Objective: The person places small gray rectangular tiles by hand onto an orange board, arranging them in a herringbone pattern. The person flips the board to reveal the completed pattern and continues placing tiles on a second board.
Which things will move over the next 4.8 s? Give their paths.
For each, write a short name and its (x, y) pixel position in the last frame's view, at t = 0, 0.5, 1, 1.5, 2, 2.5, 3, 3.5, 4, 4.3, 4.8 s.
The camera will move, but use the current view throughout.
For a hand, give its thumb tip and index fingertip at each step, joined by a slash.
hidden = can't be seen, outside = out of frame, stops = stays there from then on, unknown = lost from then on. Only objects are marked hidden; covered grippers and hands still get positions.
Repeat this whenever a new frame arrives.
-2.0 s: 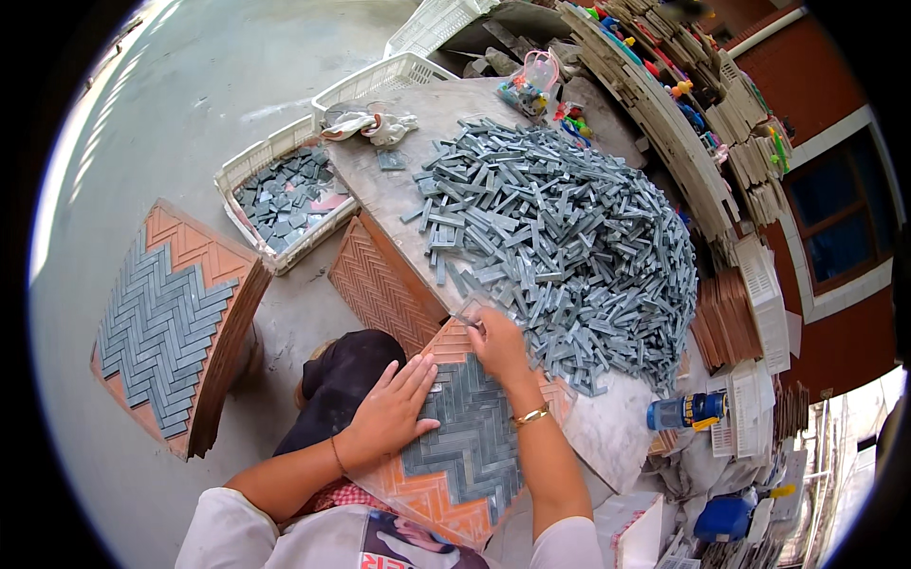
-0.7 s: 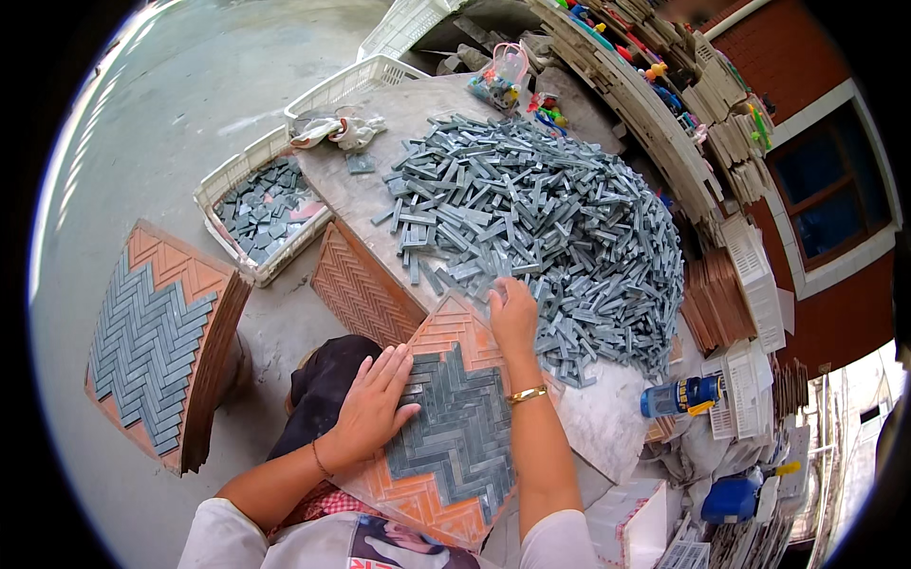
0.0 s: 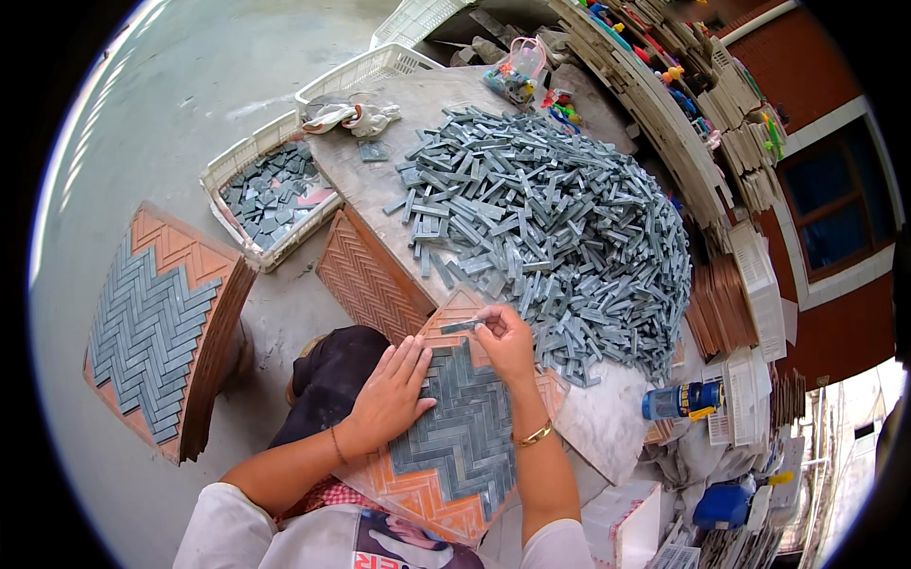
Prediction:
small gray rectangular tile: (458, 327) (439, 340) (452, 340) (452, 340) (452, 340) (452, 340) hidden hidden hidden hidden hidden
small gray rectangular tile: hidden hidden hidden (509, 257) (465, 310) (446, 330) (452, 332) (452, 332) hidden hidden hidden
small gray rectangular tile: hidden hidden hidden hidden hidden hidden (510, 259) (458, 315) (450, 322) stops
left hand: (432, 403)/(426, 351) (431, 400)/(422, 346) (438, 392)/(436, 343) (439, 392)/(437, 345) (439, 392)/(437, 346) (438, 390)/(437, 340) (444, 375)/(444, 324) (438, 334)/(436, 327) (423, 348)/(429, 326) (424, 350)/(434, 323) (425, 350)/(435, 317)
right hand: (476, 324)/(479, 311) (450, 340)/(451, 334) (479, 293)/(488, 281) (500, 275)/(509, 268) (482, 310)/(482, 304) (464, 331)/(464, 325) (500, 278)/(507, 271) (476, 318)/(475, 305) (465, 325)/(464, 315) (466, 316)/(466, 313) (456, 319)/(458, 312)

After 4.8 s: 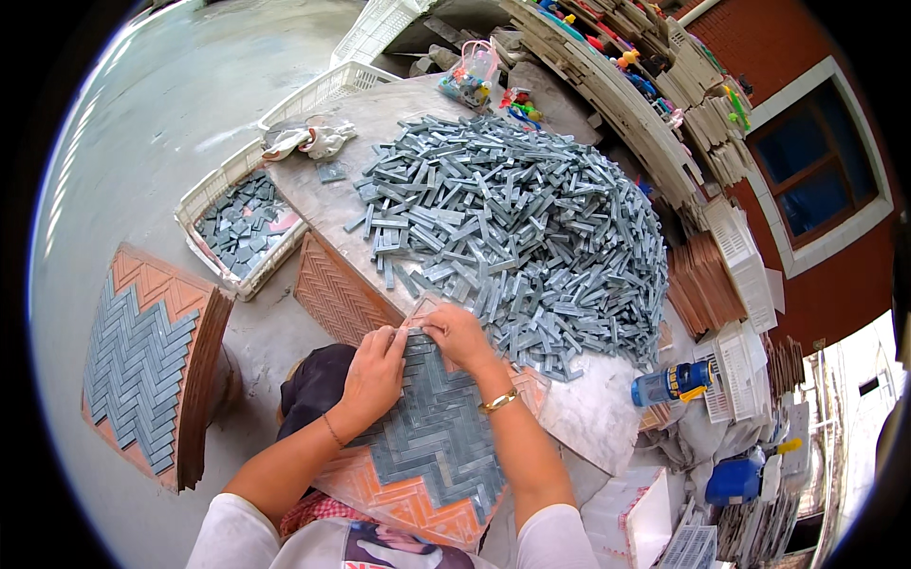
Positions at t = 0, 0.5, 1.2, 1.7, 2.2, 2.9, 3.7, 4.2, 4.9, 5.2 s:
orange herringbone mold board: (427, 424) (426, 423) (429, 421) (426, 421) (430, 430) (441, 423) (445, 429) (440, 426) (444, 426) (447, 422)
small gray rectangular tile: hidden (474, 273) (433, 320) (427, 329) hidden hidden hidden hidden hidden hidden
small gray rectangular tile: hidden hidden hidden (492, 307) (417, 326) hidden hidden hidden hidden hidden
left hand: (399, 362)/(404, 328) (422, 364)/(413, 318) (424, 382)/(416, 336) (409, 345)/(411, 330) (396, 333)/(399, 320) (404, 381)/(408, 332) (390, 394)/(394, 344) (375, 410)/(381, 361) (379, 415)/(388, 365) (383, 412)/(393, 363)
right hand: (427, 327)/(429, 321) (469, 284)/(475, 275) (450, 321)/(450, 310) (482, 314)/(489, 306) (423, 334)/(424, 312) (400, 408)/(433, 360) (422, 409)/(465, 368) (473, 386)/(507, 358) (505, 358)/(518, 336) (523, 344)/(537, 325)

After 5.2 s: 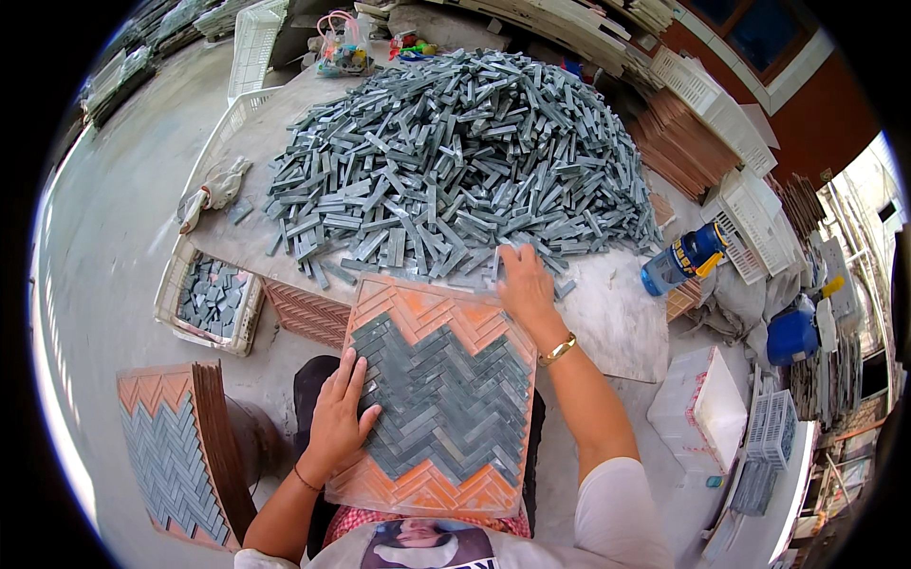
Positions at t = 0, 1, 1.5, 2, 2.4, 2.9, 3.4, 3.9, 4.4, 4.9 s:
orange herringbone mold board: (437, 398) (435, 399) (446, 394) (449, 384) (461, 385) (460, 385) (446, 385) stops
orange herringbone mold board: (307, 313) (307, 313) (307, 313) (307, 313) (314, 314) (305, 327) (239, 300) (148, 277) (175, 326) (319, 326)
left hand: (377, 411)/(362, 360) (393, 412)/(372, 363) (316, 332)/(306, 309) (317, 327)/(321, 314) (345, 305)/(346, 303) (314, 312)/(312, 314) (264, 278)/(264, 277) (175, 220)/(172, 189) (265, 427)/(228, 389) (259, 461)/(251, 404)
right hand: (498, 281)/(502, 256) (474, 315)/(473, 294) (551, 418)/(555, 404) (538, 417)/(546, 403) (535, 427)/(550, 403) (558, 417)/(570, 393) (455, 373)/(463, 344) (284, 289)/(286, 271) (245, 467)/(233, 368) (432, 411)/(415, 371)

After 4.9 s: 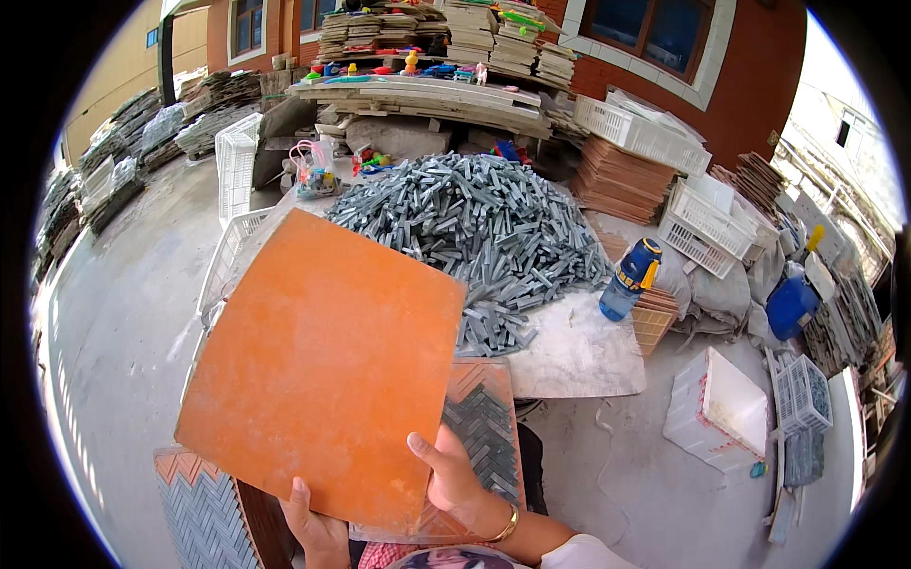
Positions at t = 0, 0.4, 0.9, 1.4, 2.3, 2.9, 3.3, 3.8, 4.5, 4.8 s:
orange herringbone mold board: (478, 441) hidden hidden hidden hidden hidden hidden hidden (436, 453) (421, 445)
orange herringbone mold board: (327, 370) (428, 453) (435, 442) (436, 444) (431, 446) (431, 442) (430, 442) (429, 450) hidden hidden
left hand: (290, 481)/(282, 445) (316, 514)/(342, 504) (347, 487)/(361, 483) (356, 497)/(339, 508) (353, 484)/(344, 456) (354, 472)/(347, 444) (356, 482)/(347, 454) (366, 445)/(373, 439) (351, 445)/(361, 427) (352, 434)/(358, 412)
right hand: (420, 436)/(408, 414) (520, 485)/(511, 464) (516, 454)/(506, 442) (501, 454)/(521, 462) (498, 478)/(524, 444) (498, 465)/(524, 435) (496, 466)/(522, 432) (492, 441)/(488, 441) (509, 431)/(503, 416) (497, 428)/(493, 412)

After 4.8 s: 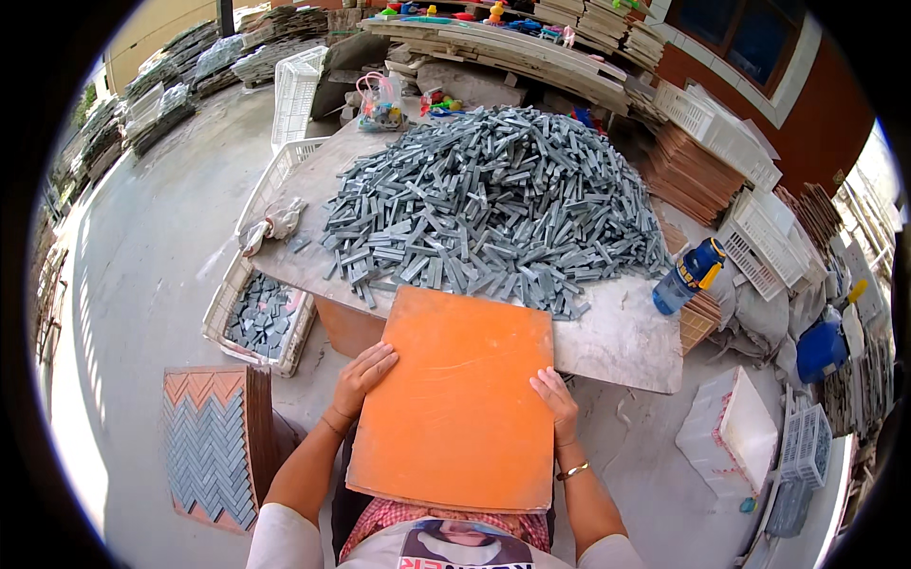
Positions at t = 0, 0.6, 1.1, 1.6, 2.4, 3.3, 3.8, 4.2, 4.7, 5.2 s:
orange herringbone mold board: (455, 400) (464, 396) (462, 395) (496, 284) (498, 198) stops
left hand: (385, 376)/(396, 354) (393, 400)/(385, 359) (378, 471)/(360, 431) (358, 309)/(347, 250) (438, 256)/(420, 224) (423, 379)/(416, 332) (429, 380)/(416, 332) (438, 439)/(422, 388) (456, 387)/(438, 335) (443, 394)/(431, 346)
right hand: (534, 397)/(534, 379) (506, 406)/(528, 369) (532, 470)/(547, 445) (601, 345)/(648, 301) (548, 253)/(558, 243) (431, 429)/(442, 373) (420, 432)/(433, 371) (537, 394)/(551, 366) (547, 392)/(564, 374) (528, 395)/(545, 380)

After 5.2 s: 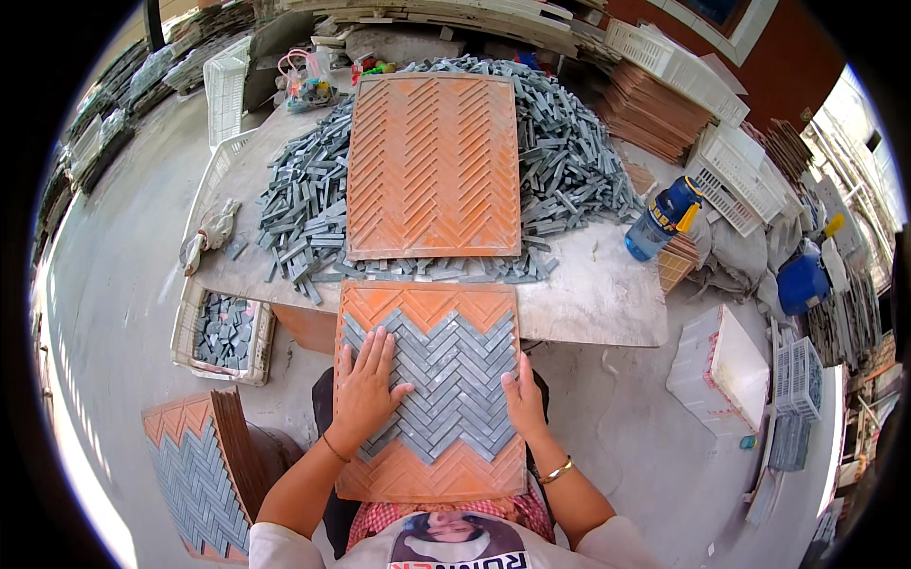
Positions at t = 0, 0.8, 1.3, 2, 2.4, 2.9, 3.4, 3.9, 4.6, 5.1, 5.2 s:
small gray rectangular tile: hidden hidden hidden hidden hidden (505, 323) (505, 323) (505, 323) (501, 317) (498, 312) (538, 333)
left hand: (412, 384)/(389, 335) (391, 352)/(387, 324) (417, 355)/(399, 308) (441, 379)/(421, 325) (500, 409)/(488, 357) (495, 449)/(491, 395) (474, 444)/(462, 389) (433, 428)/(411, 376) (414, 420)/(390, 369) stops
right hand: (503, 370)/(520, 349) (499, 371)/(518, 352) (504, 369)/(515, 350) (523, 364)/(519, 351) (544, 363)/(514, 354) (519, 376)/(526, 358) (540, 369)/(544, 350) (533, 371)/(542, 346) (459, 326)/(464, 312) (500, 295)/(513, 292) (540, 307)/(544, 304)

